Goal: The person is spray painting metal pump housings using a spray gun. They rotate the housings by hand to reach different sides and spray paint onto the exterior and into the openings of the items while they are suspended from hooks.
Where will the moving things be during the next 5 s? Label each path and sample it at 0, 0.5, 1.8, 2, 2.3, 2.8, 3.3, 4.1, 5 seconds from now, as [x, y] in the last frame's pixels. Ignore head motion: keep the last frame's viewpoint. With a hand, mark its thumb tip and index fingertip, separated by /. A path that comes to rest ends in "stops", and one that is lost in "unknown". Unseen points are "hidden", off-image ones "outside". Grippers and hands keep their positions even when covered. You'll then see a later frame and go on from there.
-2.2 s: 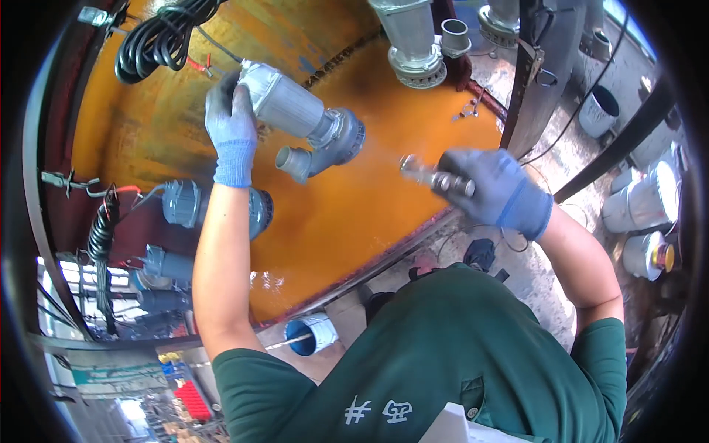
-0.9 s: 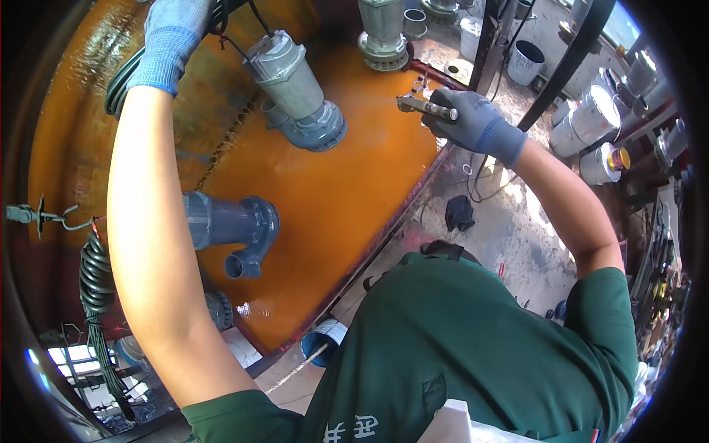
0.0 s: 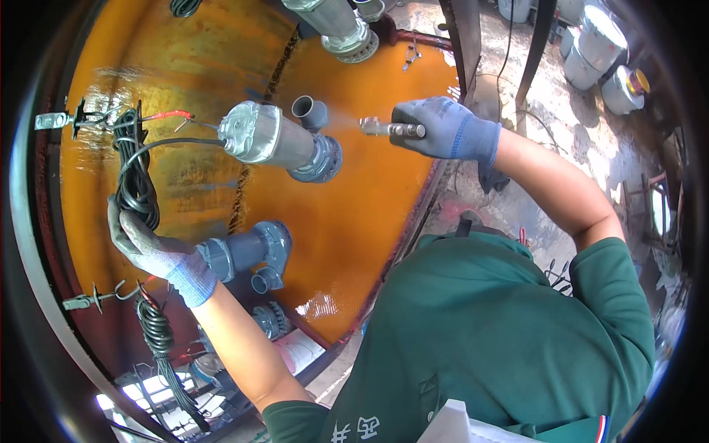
metal paint spray gun: [391, 130] [403, 151] [437, 133] [416, 120] [376, 102] [347, 128] [288, 163] [313, 126] [393, 71]
grey metal pump housing: [281, 142] [278, 134] [284, 152] [283, 142] [277, 130] [274, 125] [242, 163] [221, 192] [251, 170]
coiled black power cable: [135, 172] [138, 156] [148, 71] [148, 69] [139, 88] [141, 104] hidden hidden [145, 148]
left hand: [122, 215]/[114, 200] [137, 205]/[126, 205] [133, 31]/[130, 27] [125, 43]/[132, 32] [100, 86]/[111, 68] [103, 124]/[109, 102] [122, 99]/[118, 82] [122, 101]/[140, 98] [104, 195]/[110, 177]
right hand: [397, 145]/[407, 129] [410, 155]/[418, 141] [445, 135]/[449, 126] [425, 134]/[429, 123] [390, 121]/[393, 115] [362, 138]/[365, 133] [304, 166]/[310, 160] [324, 132]/[327, 111] [394, 85]/[400, 82]

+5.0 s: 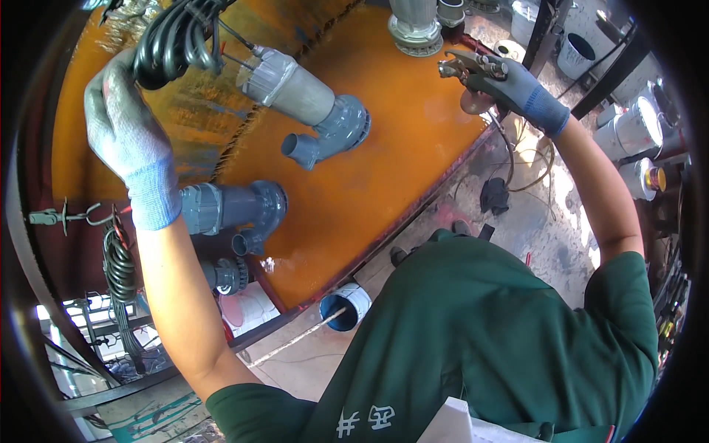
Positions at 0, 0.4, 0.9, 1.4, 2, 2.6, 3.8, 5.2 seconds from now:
metal paint spray gun: [472, 70] [442, 132] [446, 127] [471, 108] [472, 161] [487, 143] [472, 156] [493, 125]
grey metal pump housing: [306, 102] [346, 81] [356, 78] [388, 73] [412, 66] [451, 75] [483, 67] [539, 46]
coiled black power cable: [177, 42] [198, 29] outside [238, 5] outside outside outside outside
left hand: [114, 70]/[129, 53] [93, 135]/[96, 130] [193, 1]/outside [210, 22]/outside [217, 17]/outside [217, 16]/outside [211, 18]/[183, 4] [136, 140]/[110, 131]
right hand: [469, 82]/[472, 82] [444, 144]/[443, 135] [451, 136]/[455, 130] [469, 127]/[472, 128] [479, 167]/[473, 158] [487, 161]/[484, 157] [475, 164]/[472, 167] [498, 138]/[492, 136]

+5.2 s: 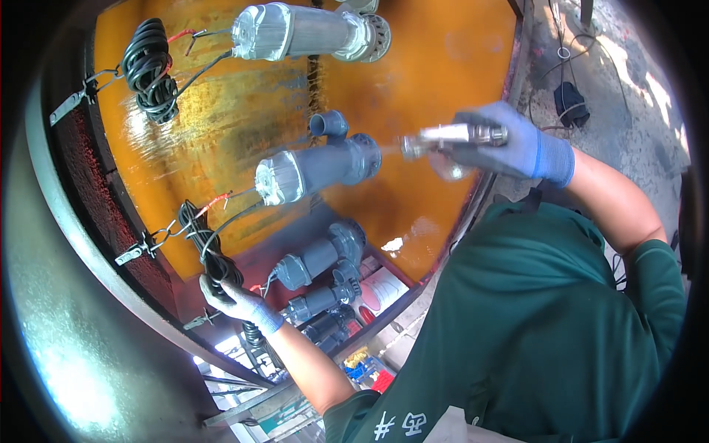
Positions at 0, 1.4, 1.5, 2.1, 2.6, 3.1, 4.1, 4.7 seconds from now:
metal paint spray gun: [451, 138] [450, 152] [447, 167] [450, 162] [424, 141] [403, 132] [424, 134] [397, 123]
coiled black power cable: [208, 249] [198, 204] [195, 202] [195, 187] [192, 197] [181, 181] [181, 181] [179, 187]
left hand: [220, 281]/[204, 279] [224, 273]/[215, 264] [223, 269]/[215, 261] [225, 264]/[218, 254] [227, 267]/[211, 263] [378, 275]/[379, 271] [371, 261]/[370, 257] [150, 189]/[153, 180]
right hand: [458, 160]/[459, 148] [461, 172]/[462, 157] [458, 175]/[458, 157] [461, 163]/[465, 148] [433, 157]/[441, 147] [408, 144]/[410, 124] [429, 143]/[430, 130] [402, 144]/[407, 138]

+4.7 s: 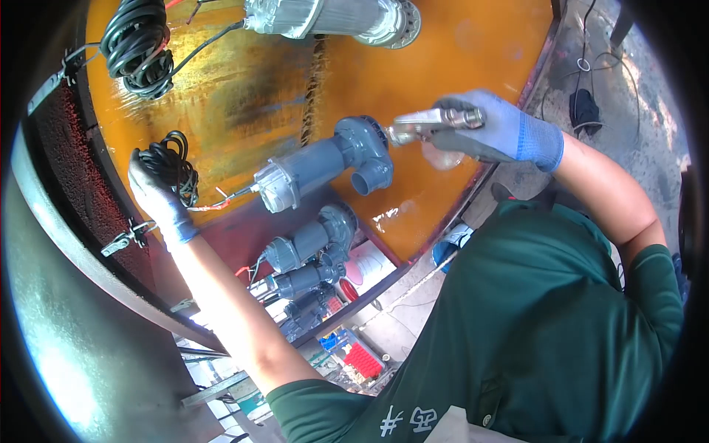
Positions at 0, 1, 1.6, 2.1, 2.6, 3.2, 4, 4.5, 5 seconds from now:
metal paint spray gun: [434, 124] [422, 122] [441, 121] [443, 159] [425, 130] [419, 96] [338, 121] [332, 203] [348, 174]
grey metal pump housing: [319, 164] [302, 165] [306, 166] [302, 168] [298, 163] [290, 148] [248, 214] [265, 223] [255, 240]
coiled black power cable: [170, 168] [174, 194] [175, 204] [178, 210] [182, 210] [176, 196] [161, 274] [173, 298] [169, 329]
left hand: [135, 165]/[139, 152] [157, 227]/[153, 206] [169, 249]/[162, 227] [181, 263]/[170, 244] [191, 274]/[180, 256] [192, 278]/[187, 263] [202, 278]/[193, 272] [170, 222]/[147, 215] [191, 260]/[175, 249]
right hand: [438, 150]/[439, 140] [424, 145]/[432, 131] [445, 144]/[450, 136] [452, 166]/[459, 152] [435, 149]/[441, 135] [427, 116]/[435, 105] [358, 155]/[353, 131] [339, 214]/[334, 192] [357, 192]/[353, 169]

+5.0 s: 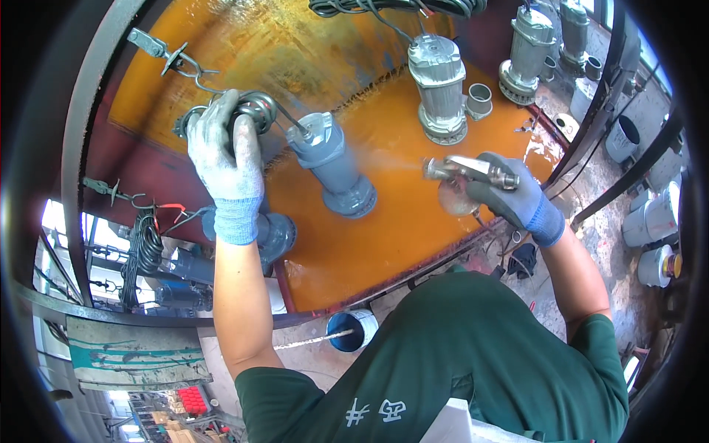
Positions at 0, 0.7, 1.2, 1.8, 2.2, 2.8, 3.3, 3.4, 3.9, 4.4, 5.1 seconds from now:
metal paint spray gun: [468, 174] [468, 138] [460, 149] [414, 109] [307, 92] [353, 94] [368, 81] [361, 71] [372, 91] [368, 96] [348, 140]
grey metal pump housing: [332, 164] [331, 159] [330, 172] [305, 180] stops
coiled black power cable: [235, 115] [226, 113] [221, 107] [197, 100] stops
left hand: [244, 119]/[235, 93] [203, 169]/[192, 155] [193, 170]/[181, 162] [289, 270]/[288, 262] [371, 345]/[376, 345] [377, 343]/[381, 343] [375, 351]/[379, 350] [377, 350]/[381, 350] [379, 347]/[383, 347] [379, 343]/[383, 343] [383, 337]/[386, 337]
right hand: [471, 186]/[467, 175] [474, 163]/[465, 145] [465, 155]/[465, 145] [419, 122]/[410, 109] [311, 110]/[311, 92] [354, 116]/[359, 101] [378, 106]/[354, 91] [362, 97]/[344, 80] [376, 113]/[359, 91] [370, 118]/[372, 102] [357, 164]/[370, 151]

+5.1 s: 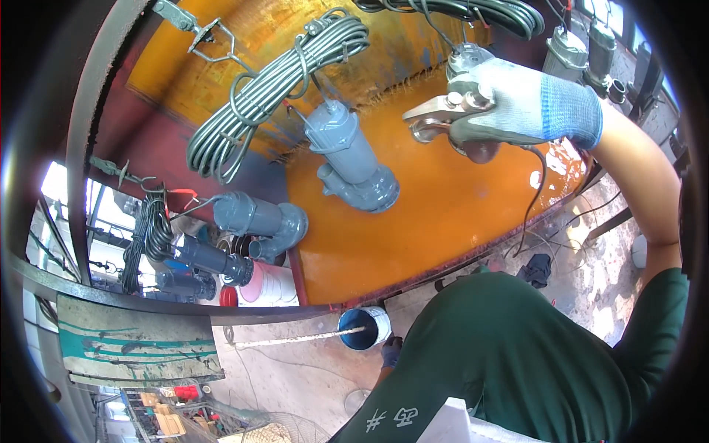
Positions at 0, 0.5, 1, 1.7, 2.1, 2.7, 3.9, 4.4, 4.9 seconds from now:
metal paint spray gun: [448, 113] [490, 138] [508, 117] [459, 67] [381, 81] [479, 81] [402, 108] [446, 130] [501, 202]
grey metal pump housing: [350, 157] [350, 157] [360, 163] [347, 161] [335, 179] [348, 162] [344, 166] [334, 174] [342, 186]
coiled black power cable: [273, 91] [273, 91] [282, 101] [264, 131] [234, 164] [227, 120] [227, 125] [220, 107] [266, 71]
left hand: [399, 338]/[401, 338] [375, 286]/[376, 282] [325, 35]/[304, 21] [244, 117]/[247, 117] [225, 139]/[236, 140] [204, 158]/[200, 147] [203, 162]/[196, 151] [190, 152]/[182, 144] [203, 116]/[187, 96]
right hand: [458, 137]/[465, 128] [499, 155]/[485, 141] [517, 137]/[508, 125] [466, 79]/[465, 88] [419, 73]/[410, 72] [486, 109]/[473, 92] [407, 120]/[417, 115] [455, 141]/[446, 141] [504, 211]/[501, 209]

